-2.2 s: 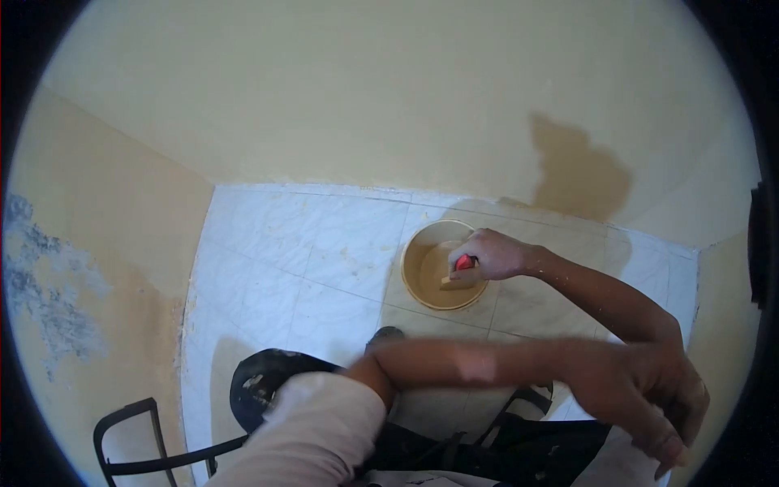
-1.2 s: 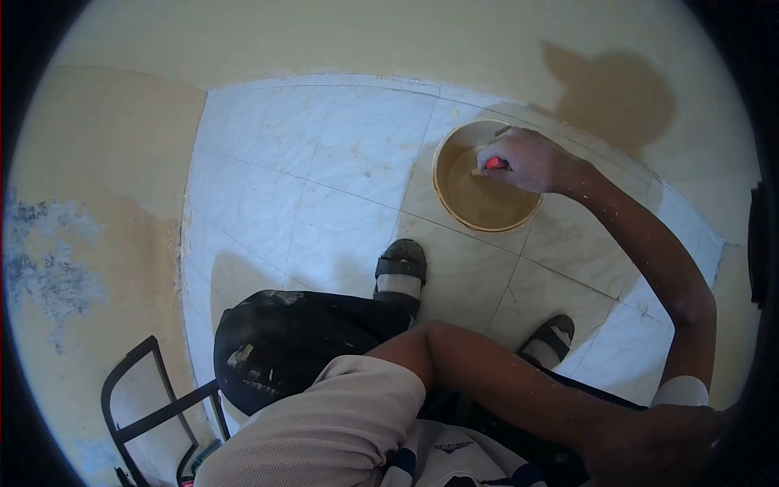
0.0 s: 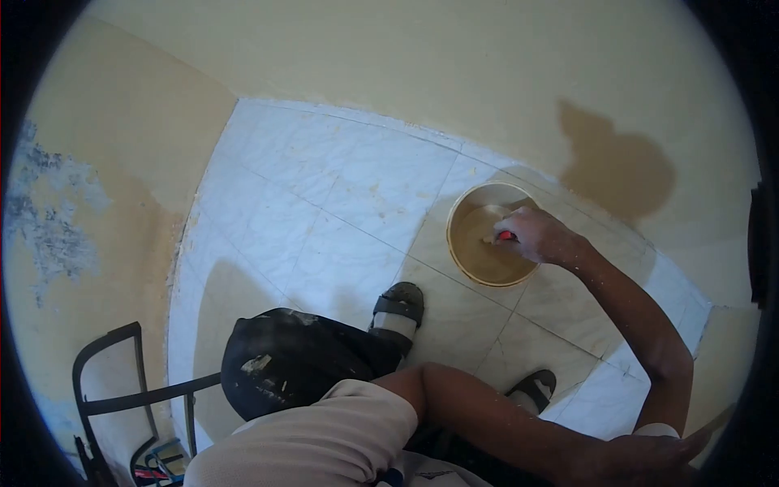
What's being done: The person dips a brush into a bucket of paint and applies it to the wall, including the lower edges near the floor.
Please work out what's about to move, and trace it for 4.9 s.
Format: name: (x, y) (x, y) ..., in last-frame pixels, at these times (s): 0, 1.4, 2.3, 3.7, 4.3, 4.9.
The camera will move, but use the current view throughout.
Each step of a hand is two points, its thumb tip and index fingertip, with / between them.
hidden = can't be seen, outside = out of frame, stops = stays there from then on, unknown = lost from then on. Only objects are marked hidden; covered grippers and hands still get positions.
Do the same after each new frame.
paintbrush with red-tipped handle: (500, 239) (499, 215) (500, 213) (490, 223) (500, 213) (503, 214)
right hand: (503, 244)/(502, 238) (497, 219)/(503, 213) (496, 213)/(504, 214) (489, 227)/(491, 222) (498, 222)/(504, 220) (499, 215)/(502, 215)

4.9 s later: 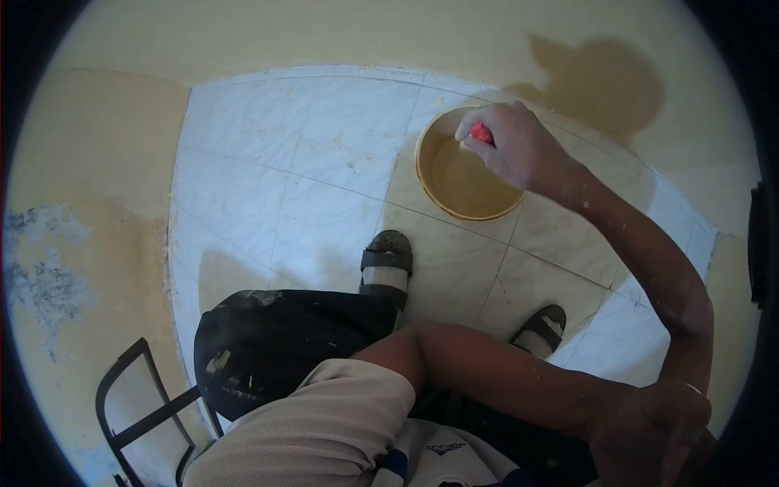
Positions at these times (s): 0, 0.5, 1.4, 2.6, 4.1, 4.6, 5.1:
paintbrush with red-tipped handle: (473, 138) (475, 149) (468, 155) (692, 101) (633, 165) (636, 156) (675, 146)
left hand: (663, 448)/(663, 467) (642, 456)/(645, 481) unknown
right hand: (468, 139)/(472, 138) (473, 141)/(471, 137) (471, 146)/(469, 144) (731, 159)/(724, 143) (642, 182)/(639, 176) (646, 171)/(643, 164) (686, 170)/(682, 162)

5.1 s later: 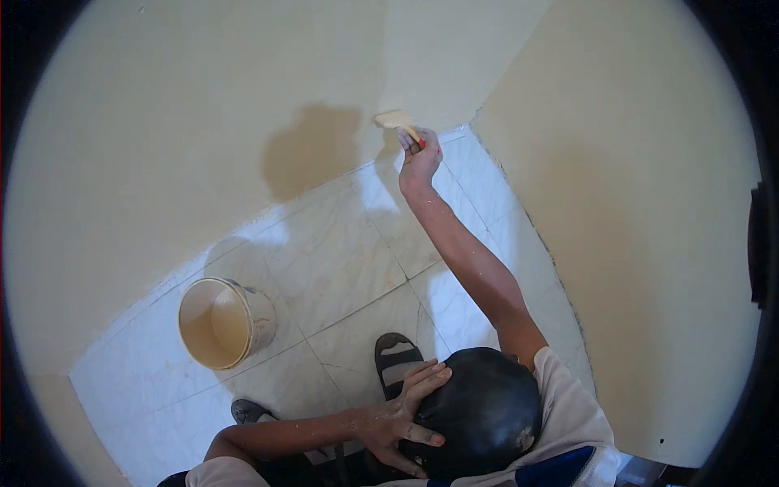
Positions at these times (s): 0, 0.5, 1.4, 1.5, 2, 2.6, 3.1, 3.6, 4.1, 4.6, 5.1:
paintbrush with red-tipped handle: (402, 124) (424, 68) hidden hidden hidden hidden (416, 76) (438, 23) hidden (394, 135) (401, 126)
left hand: (424, 474)/(441, 444) (425, 475)/(442, 446) (447, 461)/(469, 440) (452, 453)/(475, 433) (460, 434)/(480, 416) (470, 423)/(489, 408) (480, 425)/(499, 417) (472, 433)/(488, 430) (461, 438)/(475, 431) (438, 461)/(459, 436) (432, 463)/(450, 432)
right hand: (425, 131)/(418, 129) (454, 77)/(448, 74) unknown

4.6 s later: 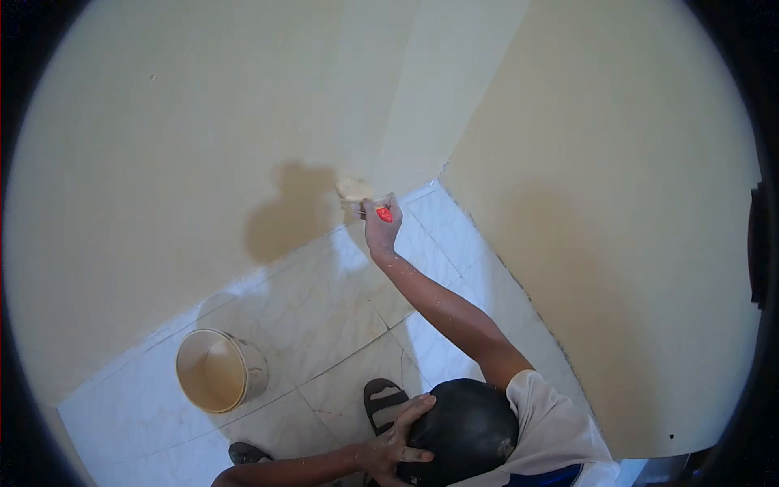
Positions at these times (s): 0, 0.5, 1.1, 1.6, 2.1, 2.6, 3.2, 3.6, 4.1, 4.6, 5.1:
paintbrush with red-tipped handle: (364, 197) (370, 188) (386, 115) (362, 227) (362, 177) (359, 140) (329, 241) (315, 220) (302, 212) (307, 264) (303, 249)
left hand: (422, 485)/(434, 457) outside/(425, 454) outside/(429, 458) outside/(421, 459) outside/(416, 459) outside/(421, 461) outside/(393, 464) outside/(381, 460) outside/(381, 458) outside/(365, 461) outside/(347, 461)
right hand: (368, 201)/(375, 206) (374, 182)/(379, 189) (393, 127)/(403, 126) (364, 225)/(369, 228) (364, 171)/(372, 174) (356, 141)/(367, 142) (329, 240)/(334, 242) (317, 217)/(323, 219) (307, 221)/(314, 224) (304, 265)/(309, 264) (300, 247)/(307, 247)

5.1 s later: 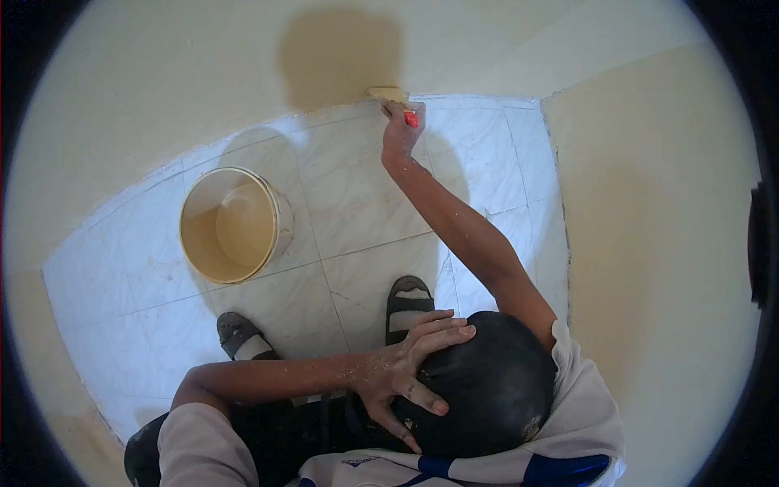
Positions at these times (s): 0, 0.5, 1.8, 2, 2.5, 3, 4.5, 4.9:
paintbrush with red-tipped handle: (396, 102) (398, 95) (428, 59) (455, 44) hidden (431, 61) (219, 235) (221, 234)
left hand: (408, 451)/(444, 420) (417, 452)/(456, 422) (428, 466)/(485, 449) (436, 477)/(493, 460) (440, 461)/(490, 436) (443, 465)/(492, 443) (423, 460)/(460, 459) (427, 465)/(465, 462)
right hand: (393, 99)/(402, 102) (398, 94)/(405, 96) (436, 62)/(440, 67) (457, 43)/(462, 48) unknown

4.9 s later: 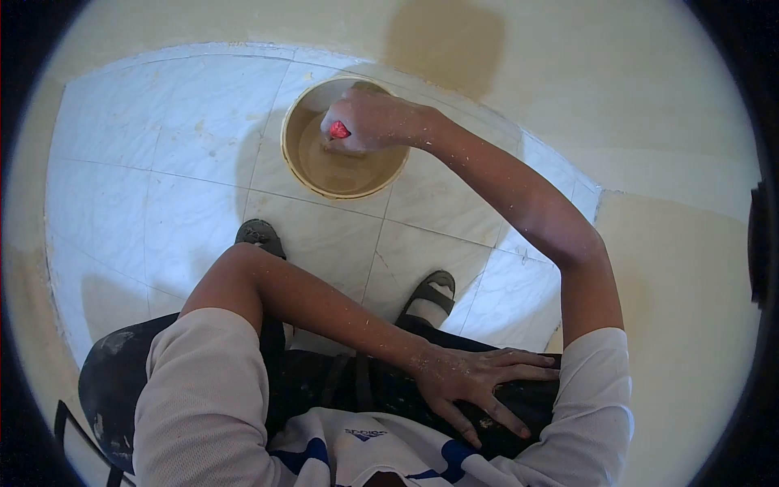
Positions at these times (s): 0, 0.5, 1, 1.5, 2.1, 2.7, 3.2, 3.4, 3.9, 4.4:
paintbrush with red-tipped handle: (341, 140) (340, 138) (352, 119) (396, 116) (422, 128) (540, 152) (629, 217) (597, 200) (577, 183) (575, 180)
left hand: (471, 443)/(518, 441) (470, 447)/(516, 444) (468, 447)/(517, 446) (474, 445)/(521, 445) (487, 442)/(529, 442) (503, 433)/(535, 441) (518, 434)/(545, 437) (514, 434)/(539, 436) (527, 426)/(545, 419) (529, 420)/(545, 413)
right hand: (334, 147)/(341, 139) (330, 142)/(345, 136) (348, 118)/(363, 117) (428, 87)/(420, 96) (459, 121)/(448, 124) (561, 145)/(557, 143) (630, 241)/(631, 233) (602, 225)/(600, 213) (581, 202)/(580, 193) (579, 199)/(579, 190)

